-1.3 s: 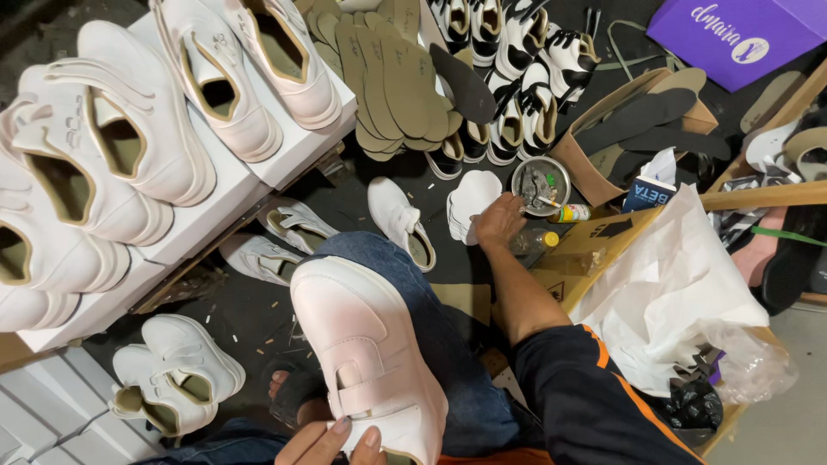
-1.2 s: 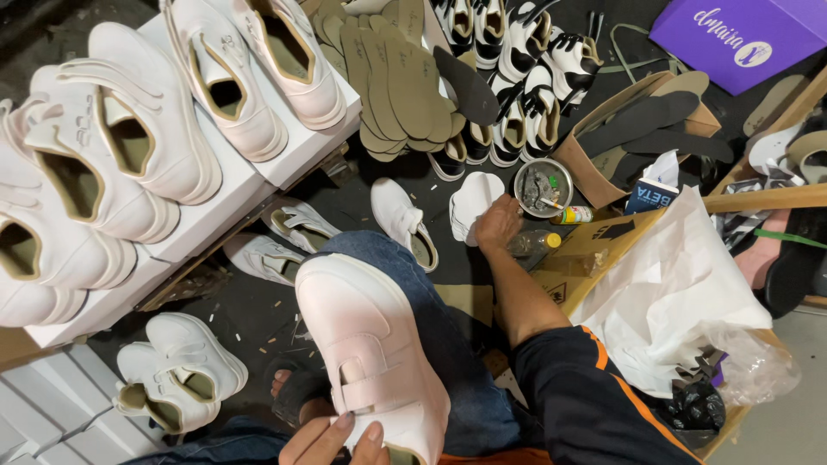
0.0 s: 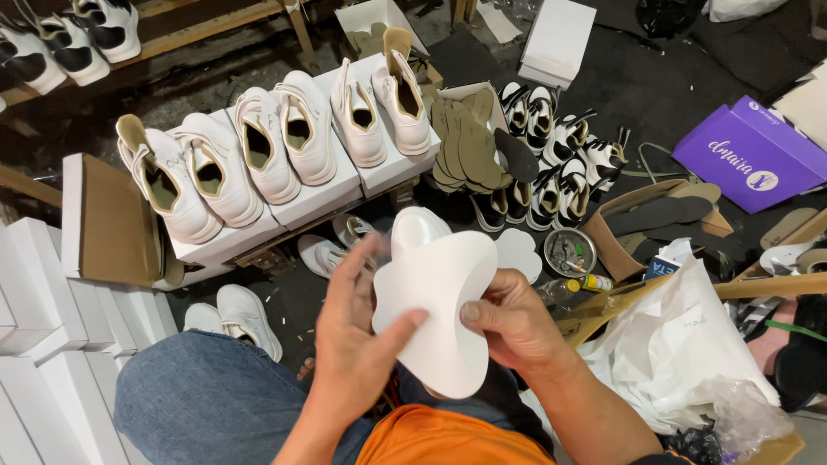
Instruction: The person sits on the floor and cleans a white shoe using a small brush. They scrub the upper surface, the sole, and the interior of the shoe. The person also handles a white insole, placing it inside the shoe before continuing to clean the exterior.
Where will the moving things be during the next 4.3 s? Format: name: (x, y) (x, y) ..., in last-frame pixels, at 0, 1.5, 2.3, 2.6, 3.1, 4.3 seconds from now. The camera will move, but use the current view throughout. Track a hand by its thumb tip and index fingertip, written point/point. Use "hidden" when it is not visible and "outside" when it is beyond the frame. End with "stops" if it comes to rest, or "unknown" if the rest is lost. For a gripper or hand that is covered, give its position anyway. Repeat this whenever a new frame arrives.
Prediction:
white velcro-strap shoe: (419, 232) (438, 277) (443, 275) (443, 276) (442, 278) (452, 296)
white scalloped shoe insert: (437, 310) (491, 375) (484, 334) (470, 323) hidden hidden
left hand: (429, 324)/(387, 254) (449, 318)/(457, 290) (463, 311)/(459, 292) (462, 306)/(458, 286) (445, 342)/(421, 293) (410, 313)/(427, 291)
right hand: (464, 321)/(451, 301) (501, 390)/(496, 341) (484, 356)/(484, 343) (469, 347)/(468, 342) (474, 339)/(486, 346) (446, 355)/(455, 355)

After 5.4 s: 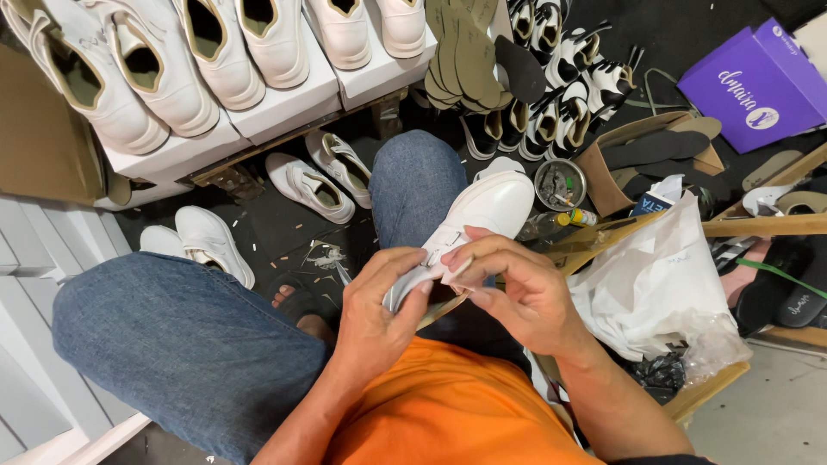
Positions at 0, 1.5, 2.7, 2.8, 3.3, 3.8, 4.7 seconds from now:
left hand: (429, 288)/(430, 262) (445, 302)/(432, 283) (438, 290)/(434, 278) (439, 291)/(434, 279) (425, 291)/(434, 274) (436, 298)/(438, 278) (416, 273)/(408, 243)
right hand: (471, 303)/(467, 289) (470, 288)/(452, 283) (477, 279)/(458, 277) (478, 280)/(457, 278) (474, 281)/(453, 281) (475, 284)/(455, 286) (433, 282)/(437, 266)

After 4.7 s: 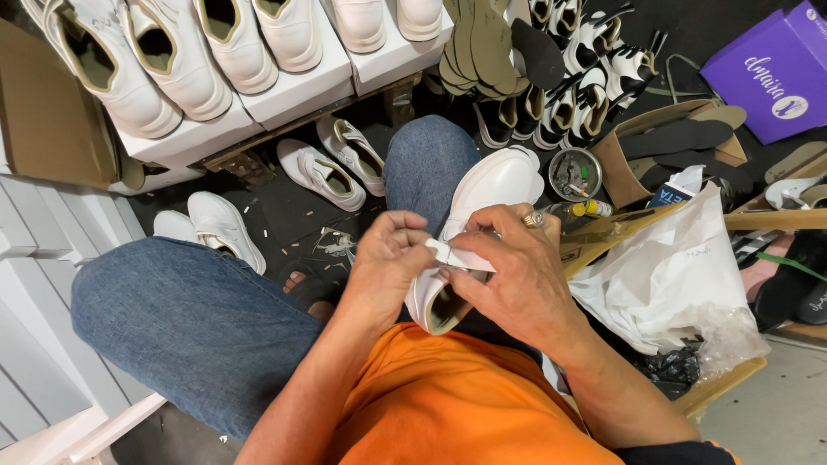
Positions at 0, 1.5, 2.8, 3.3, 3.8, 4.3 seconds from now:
left hand: (432, 261)/(423, 230) (441, 272)/(454, 235) (422, 261)/(440, 224) (436, 274)/(450, 235) (462, 254)/(460, 238) (462, 248)/(460, 242)
right hand: (450, 270)/(455, 253) (484, 290)/(475, 286) (487, 289)/(501, 300) (597, 294)/(561, 301) (497, 255)/(501, 228) (502, 256)/(493, 241)

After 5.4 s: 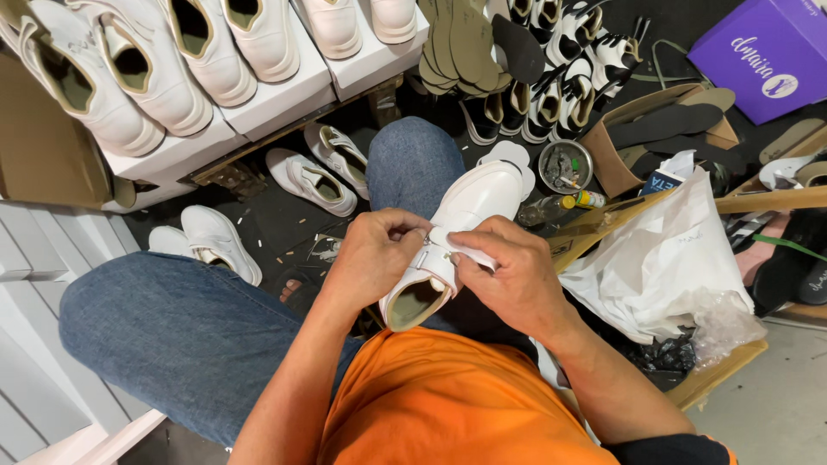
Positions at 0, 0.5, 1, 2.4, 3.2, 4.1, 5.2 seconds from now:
white velcro-strap shoe: (452, 242) (448, 242) (452, 254) (449, 229) (431, 249) (378, 247) (397, 267)
left hand: (422, 243)/(434, 238) (422, 242)/(428, 241) (427, 234)/(428, 214) (393, 254)/(426, 231) (411, 227)/(414, 225) (267, 210)/(262, 192) (316, 233)/(329, 225)
right hand: (462, 260)/(446, 248) (448, 264)/(438, 250) (429, 233)/(428, 233) (480, 283)/(470, 257) (504, 215)/(476, 180) (484, 238)/(449, 234) (447, 314)/(461, 236)

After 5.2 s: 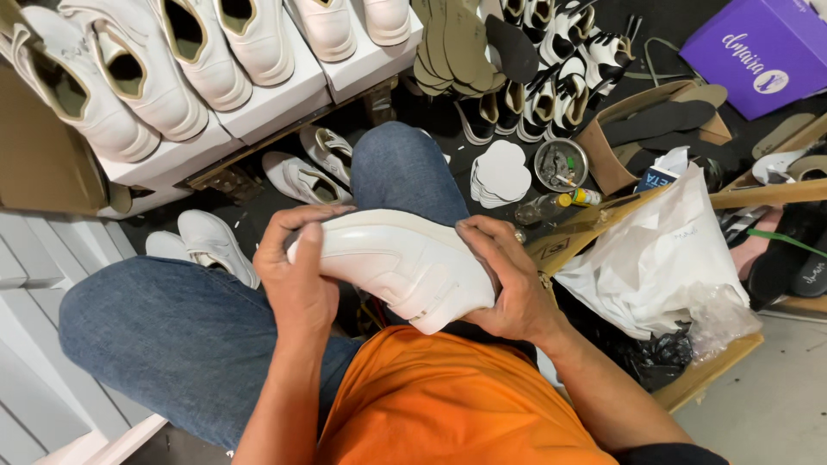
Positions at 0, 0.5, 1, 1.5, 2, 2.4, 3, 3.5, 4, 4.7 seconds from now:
white velcro-strap shoe: (398, 265) (401, 259) (510, 160) (471, 175) (458, 158) stops
white velcro-strap shoe: hidden hidden (427, 171) (427, 171) (427, 171) (427, 171) (427, 171) (484, 159) (377, 235) (411, 293)
small tan cleaning pad: hidden hidden hidden hidden hidden hidden hidden (494, 234) (435, 354) (420, 226)
left hand: (318, 231)/(330, 223) (380, 247)/(316, 199) (202, 266)/(177, 240) (197, 279)/(173, 254) (243, 256)/(207, 228) (261, 251)/(227, 228) (271, 255)/(242, 224) (316, 263)/(294, 228) (313, 219)/(359, 203) (369, 239)/(397, 241)
right hand: (448, 310)/(462, 233) (470, 297)/(465, 232) (519, 204)/(518, 196) (480, 194)/(475, 200) (489, 192)/(492, 200) (449, 258)/(447, 240) (437, 217)/(439, 218) (497, 225)/(501, 222) (445, 342)/(436, 337) (447, 245)/(427, 239)

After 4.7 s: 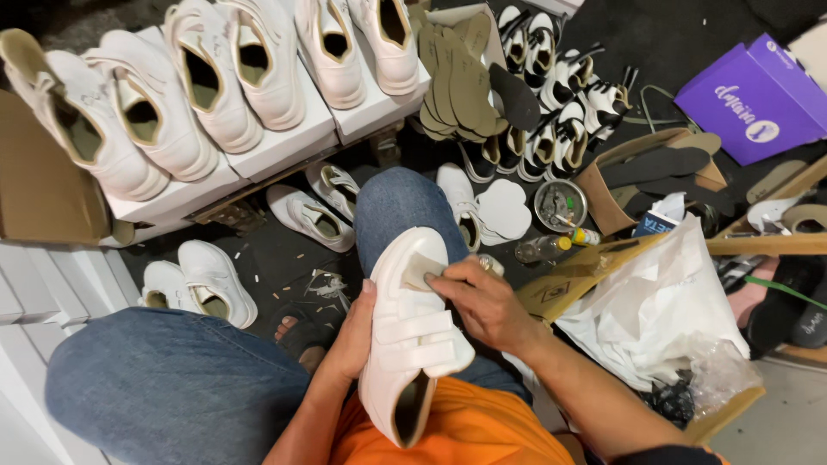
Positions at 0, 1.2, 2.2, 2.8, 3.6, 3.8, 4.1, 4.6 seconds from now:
white velcro-strap shoe: (411, 333) (409, 334) (409, 331) (408, 332) (416, 318) (417, 313) (416, 323) (413, 324)
small tan cleaning pad: (421, 273) (447, 268) (447, 226) (443, 222) (415, 225) (406, 249) stops
right hand: (449, 292)/(429, 286) (454, 282)/(454, 265) (455, 255)/(451, 256) (447, 262)/(441, 246) (429, 261)/(421, 250) (430, 269)/(419, 260) (439, 262)/(425, 254) (429, 263)/(426, 259)

